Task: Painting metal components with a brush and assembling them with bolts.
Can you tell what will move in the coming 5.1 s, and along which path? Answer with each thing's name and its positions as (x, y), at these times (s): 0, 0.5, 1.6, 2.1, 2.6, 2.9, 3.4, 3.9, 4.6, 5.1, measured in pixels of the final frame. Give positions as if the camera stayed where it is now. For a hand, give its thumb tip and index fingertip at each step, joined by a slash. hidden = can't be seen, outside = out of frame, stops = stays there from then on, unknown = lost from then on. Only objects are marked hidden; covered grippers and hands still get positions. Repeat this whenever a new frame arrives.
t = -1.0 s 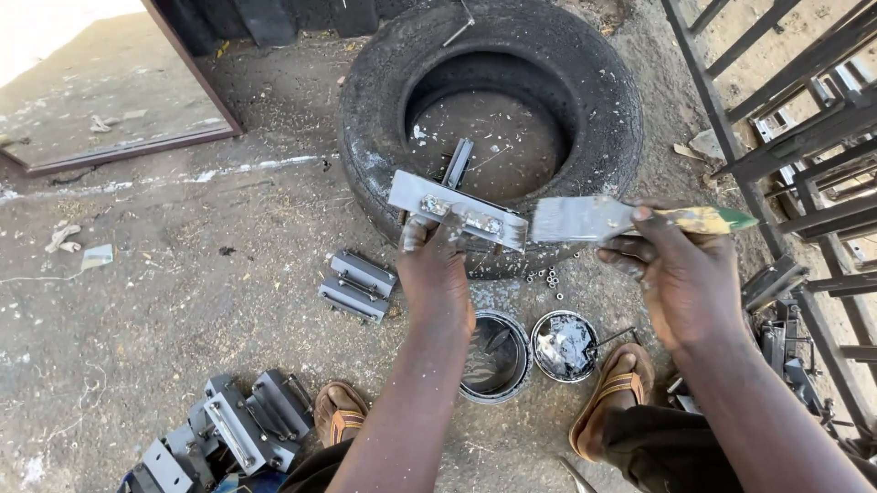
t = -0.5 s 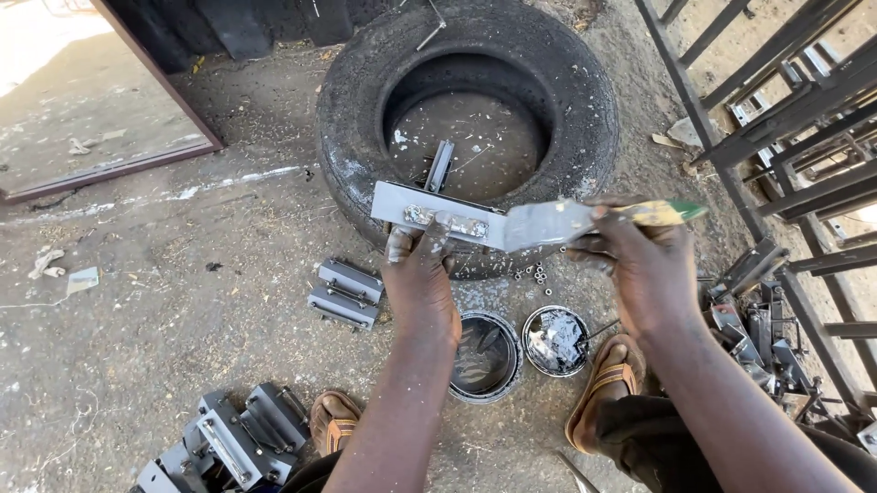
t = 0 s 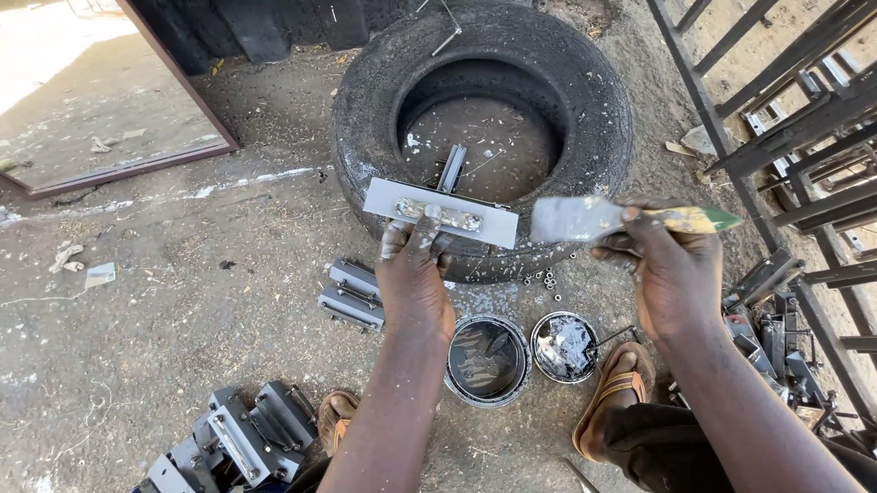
grey metal bracket with bolted clamp bar: (440, 214) (446, 214) (435, 219) (447, 226) (416, 252) (410, 263) (427, 262) (478, 277) (469, 263) (467, 263)
paintbrush with yellow and green handle: (630, 219) (623, 236) (667, 230) (619, 244) (635, 235) (631, 229) (627, 230) (545, 272) (568, 322) (563, 312)
left hand: (430, 217)/(424, 223) (454, 218)/(439, 209) (415, 226)/(410, 218) (421, 236)/(412, 219) (415, 258)/(419, 249) (377, 305)/(399, 290) (409, 291)/(407, 267) (468, 286)/(471, 276) (462, 267)/(458, 262) (446, 265)/(448, 258)
right hand: (624, 218)/(629, 211) (619, 237)/(609, 226) (669, 220)/(662, 212) (629, 233)/(628, 230) (635, 226)/(621, 220) (621, 225)/(616, 217) (627, 217)/(612, 218) (534, 272)/(528, 243) (542, 287)/(530, 293) (542, 287)/(524, 286)

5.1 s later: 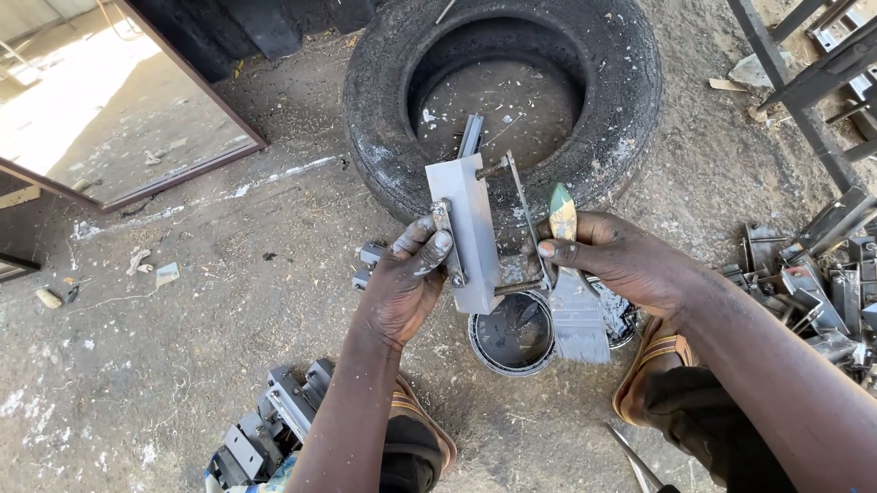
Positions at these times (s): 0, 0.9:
grey metal bracket with bolted clamp bar: (467, 233) (496, 248)
paintbrush with yellow and green handle: (570, 274) (586, 260)
left hand: (447, 237)/(448, 230) (477, 252)/(480, 241)
right hand: (546, 251)/(530, 251) (547, 230)/(542, 242)

